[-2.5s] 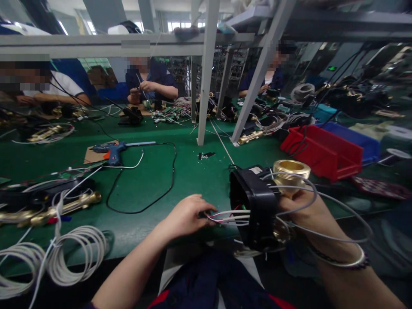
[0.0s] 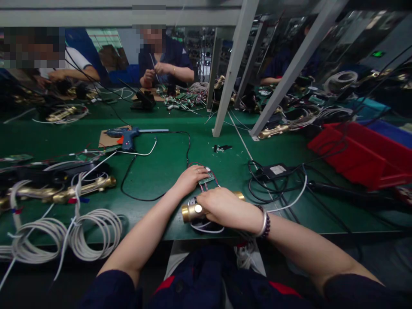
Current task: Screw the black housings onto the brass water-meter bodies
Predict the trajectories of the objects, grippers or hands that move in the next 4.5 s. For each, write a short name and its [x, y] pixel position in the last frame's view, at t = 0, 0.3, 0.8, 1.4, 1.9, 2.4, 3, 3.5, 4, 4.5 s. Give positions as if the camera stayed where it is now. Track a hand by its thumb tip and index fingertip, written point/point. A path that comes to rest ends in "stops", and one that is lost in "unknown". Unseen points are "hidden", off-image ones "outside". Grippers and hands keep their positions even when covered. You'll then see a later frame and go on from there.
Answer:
small black cable clamp: hidden hidden hidden hidden hidden hidden hidden hidden [227, 152] [230, 216]
left hand: [200, 177]/[210, 177] [180, 206]/[189, 187] [208, 230]/[202, 196] [210, 230]/[203, 197] [211, 230]/[198, 196] [208, 229]/[195, 200] [210, 226]/[194, 198] [204, 225]/[192, 198] [204, 224]/[193, 198] [208, 223]/[196, 201]
right hand: [208, 210]/[202, 208] [239, 212]/[233, 211] [220, 225]/[214, 227] [212, 239]/[208, 237] [221, 235]/[213, 229] [217, 234]/[209, 230] [222, 239]/[216, 240] [229, 146]/[227, 144] [230, 156]/[225, 148] [235, 218]/[226, 213]

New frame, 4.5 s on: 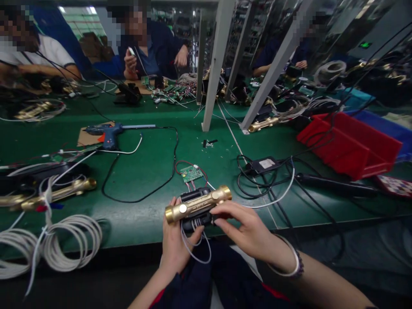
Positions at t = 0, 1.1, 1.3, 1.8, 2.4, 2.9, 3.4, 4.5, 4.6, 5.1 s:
brass water meter with black housing and circuit board: [198, 207] [199, 208] [198, 208] [199, 206] [197, 210] [198, 211] [199, 208] hidden hidden [189, 207]
small black cable clamp: [212, 217] [210, 222] [201, 220] [195, 224] [198, 220] [198, 220] [200, 218] hidden hidden hidden
small screw: hidden hidden hidden hidden hidden [210, 145] [227, 183] hidden hidden hidden
left hand: [195, 223]/[182, 201] [199, 228]/[180, 223] [197, 227]/[182, 223] [198, 227]/[187, 226] [196, 225]/[197, 224] stops
right hand: [218, 219]/[209, 214] [219, 229]/[209, 226] [209, 232]/[200, 224] [202, 228]/[198, 226] [229, 161]/[224, 160] [207, 147]/[210, 146] [231, 182]/[226, 182] [274, 189]/[270, 177] [310, 171]/[328, 168] [358, 169]/[354, 172]

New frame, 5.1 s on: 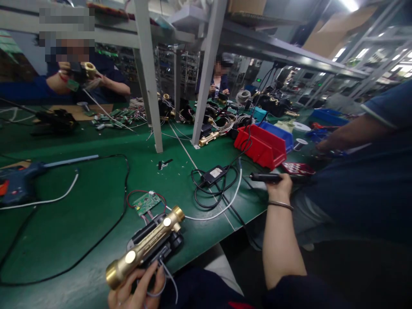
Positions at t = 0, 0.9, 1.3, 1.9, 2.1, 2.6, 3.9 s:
brass water meter with black housing and circuit board: [149, 245] [166, 238] [167, 238] [160, 244] [160, 242] [156, 246] [164, 237]
black electric screwdriver: [267, 178] [196, 224] [190, 225] [183, 217] [181, 215] [236, 197] [236, 212]
left hand: [153, 262]/[154, 261] [159, 269]/[160, 265] [159, 269]/[160, 265] [152, 273]/[157, 267] [148, 286]/[155, 273] [143, 185]/[148, 183] [156, 269]/[155, 270]
right hand: [271, 165]/[270, 167] [167, 236]/[172, 212] [161, 240]/[167, 214] unknown

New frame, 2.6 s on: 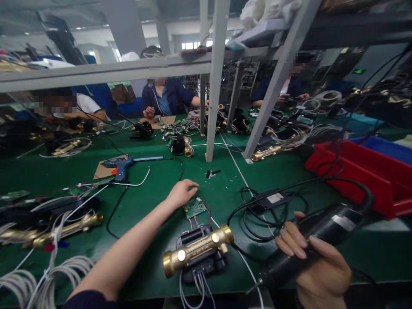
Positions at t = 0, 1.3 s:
brass water meter with black housing and circuit board: [198, 251] [206, 246]
left hand: [193, 189]/[197, 187] [200, 277]/[198, 277]
right hand: [312, 238]/[299, 219] [308, 273]/[295, 239]

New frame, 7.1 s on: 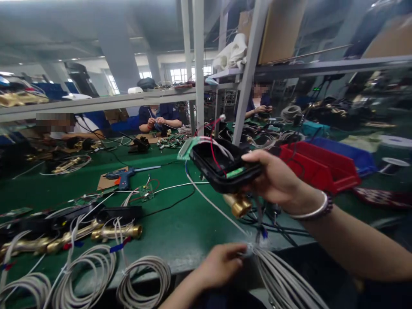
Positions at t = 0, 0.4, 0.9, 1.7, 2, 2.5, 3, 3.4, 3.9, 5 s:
brass water meter with black housing and circuit board: [229, 174] [212, 214] [206, 223] [207, 224] [209, 218] [214, 222] [259, 232] [251, 221] [263, 211] [204, 234]
left hand: [243, 265]/[249, 253] [202, 218]/[201, 212] [190, 210]/[195, 208] [219, 236]/[222, 226] [208, 223]/[208, 218] [205, 211]/[200, 209] [211, 233]/[217, 217] [200, 224]/[201, 227] [186, 215]/[188, 216] [175, 249]/[181, 237]
right hand: [238, 159]/[238, 165] [219, 218]/[218, 211] [226, 195]/[224, 205] [210, 210]/[206, 213] [225, 186]/[222, 183] [219, 223]/[214, 218] [254, 212]/[247, 216] [257, 226]/[251, 218] [266, 226]/[263, 208] [230, 224]/[225, 218]

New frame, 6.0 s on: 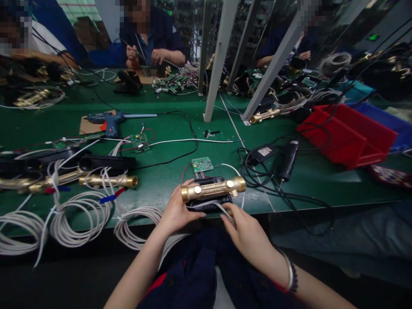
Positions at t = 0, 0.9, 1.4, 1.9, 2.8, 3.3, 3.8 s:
left hand: [203, 214]/[199, 186] [187, 222]/[184, 206] [205, 214]/[197, 183] [209, 212]/[200, 187] [210, 212]/[196, 182] [211, 212]/[197, 181] [209, 213]/[198, 186]
right hand: [227, 214]/[221, 209] [215, 221]/[209, 215] [217, 213]/[216, 218] [219, 224]/[215, 217] [221, 215]/[211, 215] [222, 217]/[213, 218] [244, 197]/[233, 201]

